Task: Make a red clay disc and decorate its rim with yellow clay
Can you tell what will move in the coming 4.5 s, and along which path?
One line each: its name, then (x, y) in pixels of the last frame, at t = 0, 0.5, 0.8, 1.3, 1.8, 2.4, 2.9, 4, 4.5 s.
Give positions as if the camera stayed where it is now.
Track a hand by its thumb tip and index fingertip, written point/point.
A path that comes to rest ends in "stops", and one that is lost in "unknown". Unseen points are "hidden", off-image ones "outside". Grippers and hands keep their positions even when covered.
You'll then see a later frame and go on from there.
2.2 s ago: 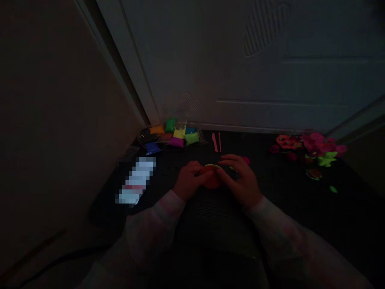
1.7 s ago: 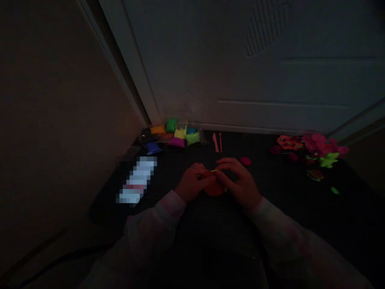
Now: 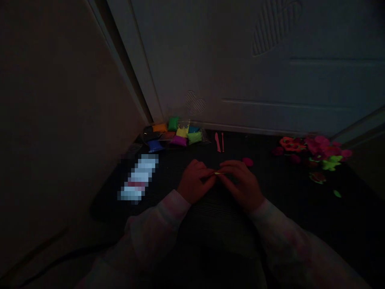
left hand: (216, 177)/(217, 176) (216, 177)/(218, 174) (215, 177)/(218, 172) (216, 177)/(219, 172) (216, 175)/(217, 170) (216, 175)/(218, 171) (215, 174)/(216, 170) stops
right hand: (222, 177)/(218, 173) (222, 177)/(218, 173) (222, 177)/(219, 173) (222, 176)/(219, 171) (222, 176)/(219, 169) (222, 176)/(218, 170) (224, 175)/(221, 167) (226, 173)/(226, 168) (227, 172)/(227, 168)

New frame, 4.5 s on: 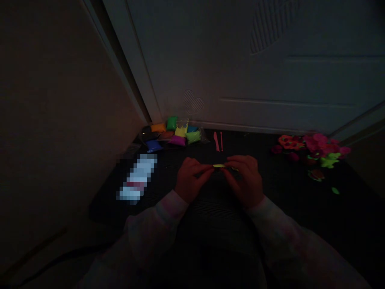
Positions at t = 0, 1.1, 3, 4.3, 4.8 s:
red clay disc with yellow trim: (218, 167) (210, 166) (206, 167) stops
left hand: (213, 172)/(213, 167) (208, 161)/(204, 168) (194, 161)/(191, 148) (191, 186)/(210, 172) (190, 182)/(206, 170)
right hand: (225, 171)/(226, 167) (239, 157)/(241, 150) (226, 164)/(222, 158) (195, 203)/(198, 175) (189, 186)/(190, 163)

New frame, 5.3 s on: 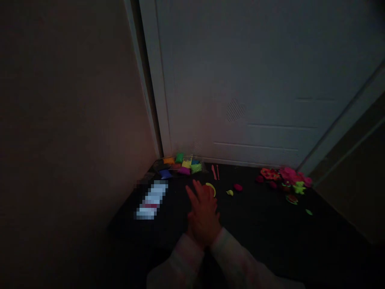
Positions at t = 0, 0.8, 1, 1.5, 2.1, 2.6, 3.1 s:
left hand: (195, 202)/(206, 192) (200, 193)/(213, 193) (200, 192)/(215, 190) (183, 189)/(192, 189) stops
right hand: (186, 211)/(187, 187) (219, 192)/(216, 181) (211, 213)/(208, 207) (220, 232)/(213, 218) (219, 244)/(210, 219) (219, 225)/(213, 213) (219, 239)/(210, 217)

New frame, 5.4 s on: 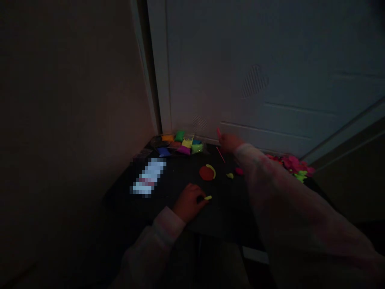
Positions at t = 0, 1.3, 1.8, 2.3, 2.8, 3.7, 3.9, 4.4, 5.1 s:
yellow clay roll: (208, 197) (213, 203) (211, 202) (210, 202) (211, 202) (213, 205) (212, 206) (211, 208) (210, 212)
pink plastic clay knife: hidden (217, 206) (217, 203) (229, 196) (247, 194) (250, 198) stops
tiny yellow clay bit: hidden hidden (216, 199) (224, 189) stops
left hand: (207, 203)/(207, 201) (207, 203)/(214, 199) (212, 204)/(212, 202) (211, 204)/(210, 203) (211, 205)/(211, 203) (205, 199)/(211, 196) (204, 197)/(209, 196) stops

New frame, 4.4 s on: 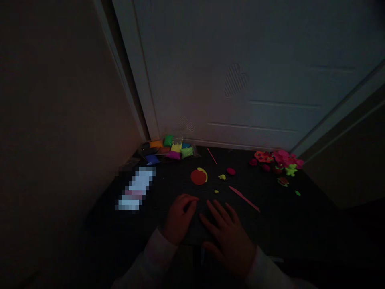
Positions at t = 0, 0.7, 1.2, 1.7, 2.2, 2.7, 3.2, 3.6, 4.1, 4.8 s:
yellow clay roll: (206, 215) (204, 219) (209, 210) hidden hidden hidden (202, 207) (202, 211) (207, 213) hidden
tiny yellow clay bit: (217, 191) (217, 191) (217, 191) (217, 191) (217, 191) (217, 191) (217, 189) (218, 183) stops
left hand: (196, 202)/(200, 201) (195, 202)/(199, 200) (195, 202)/(199, 201) (195, 202)/(199, 201) (195, 203)/(199, 201) (194, 201)/(197, 199) (204, 211)/(207, 202) (205, 213)/(206, 211) (199, 208)/(202, 199) (191, 201)/(192, 195)
right hand: (208, 239)/(202, 214) (207, 221)/(202, 211) (212, 226)/(208, 209) (207, 230)/(204, 206) (203, 233)/(200, 208) (203, 232)/(196, 208) (218, 191)/(218, 189) (219, 186)/(217, 180) (203, 197)/(207, 203) (199, 199)/(203, 203)

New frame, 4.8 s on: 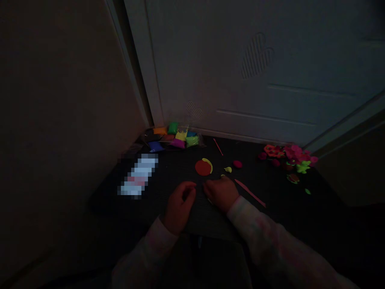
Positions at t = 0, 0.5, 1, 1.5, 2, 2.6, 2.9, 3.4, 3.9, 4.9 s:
yellow clay roll: hidden hidden hidden hidden hidden hidden hidden (207, 205) (207, 195) (208, 196)
left hand: (194, 191)/(195, 186) (190, 189)/(192, 186) (183, 186)/(185, 184) (179, 184)/(178, 181) (177, 184)/(175, 180) (177, 184)/(176, 181) (176, 184)/(176, 181) (204, 207)/(208, 198) (205, 198)/(208, 195) (203, 198)/(205, 196)
right hand: (201, 190)/(205, 194) (197, 191)/(201, 194) (194, 192)/(199, 195) (194, 191)/(199, 194) (193, 190)/(199, 193) (193, 192)/(198, 195) (192, 192)/(197, 196) (210, 195)/(211, 198) (210, 200)/(208, 198) (215, 199)/(210, 196)

